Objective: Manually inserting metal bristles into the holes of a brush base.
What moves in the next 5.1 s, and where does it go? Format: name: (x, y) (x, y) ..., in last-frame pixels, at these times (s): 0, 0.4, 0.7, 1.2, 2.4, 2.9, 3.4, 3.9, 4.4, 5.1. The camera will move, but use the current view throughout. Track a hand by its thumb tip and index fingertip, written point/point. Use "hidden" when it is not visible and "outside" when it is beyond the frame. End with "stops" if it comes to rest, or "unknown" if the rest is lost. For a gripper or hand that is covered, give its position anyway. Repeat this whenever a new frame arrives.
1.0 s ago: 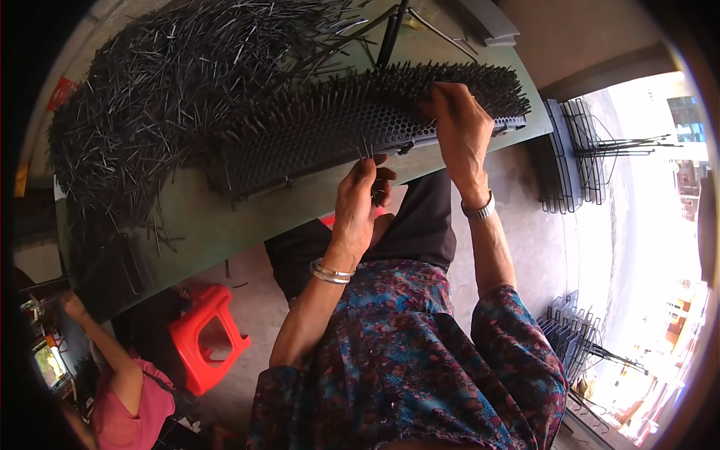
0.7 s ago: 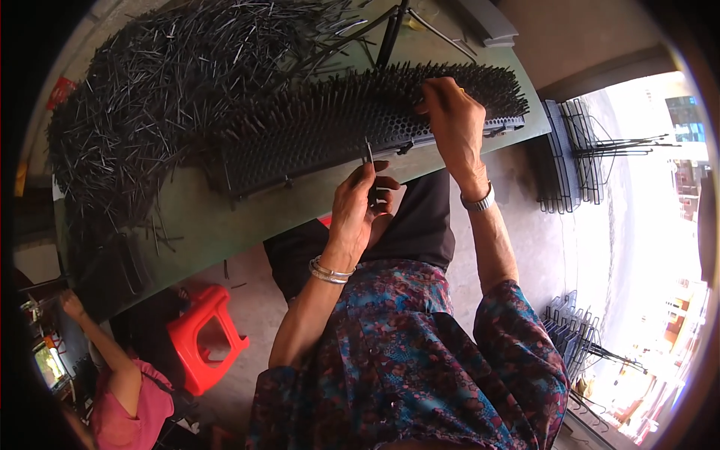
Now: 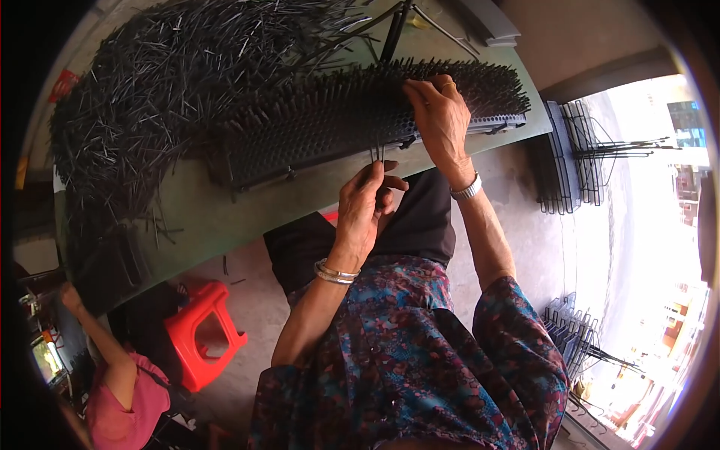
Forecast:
small bunch of thin dark metal bristles: (377, 154) (380, 155) (381, 155) (385, 157) (373, 165) (390, 164) (407, 172) hidden hidden hidden
left hand: (378, 161)/(394, 165) (381, 163)/(397, 170) (381, 165)/(397, 169) (387, 166)/(403, 172) (376, 169)/(395, 178) (392, 172)/(410, 177) (409, 180)/(421, 185) (300, 170)/(316, 167) (233, 172)/(225, 166) (224, 169)/(216, 167)
right hand: (407, 91)/(410, 85) (414, 91)/(414, 86) (416, 87)/(416, 80) (402, 149)/(401, 140) (439, 103)/(440, 99) (425, 98)/(426, 94) (417, 161)/(416, 153) (450, 108)/(453, 105) (429, 117)/(435, 116) (416, 125)/(405, 142)

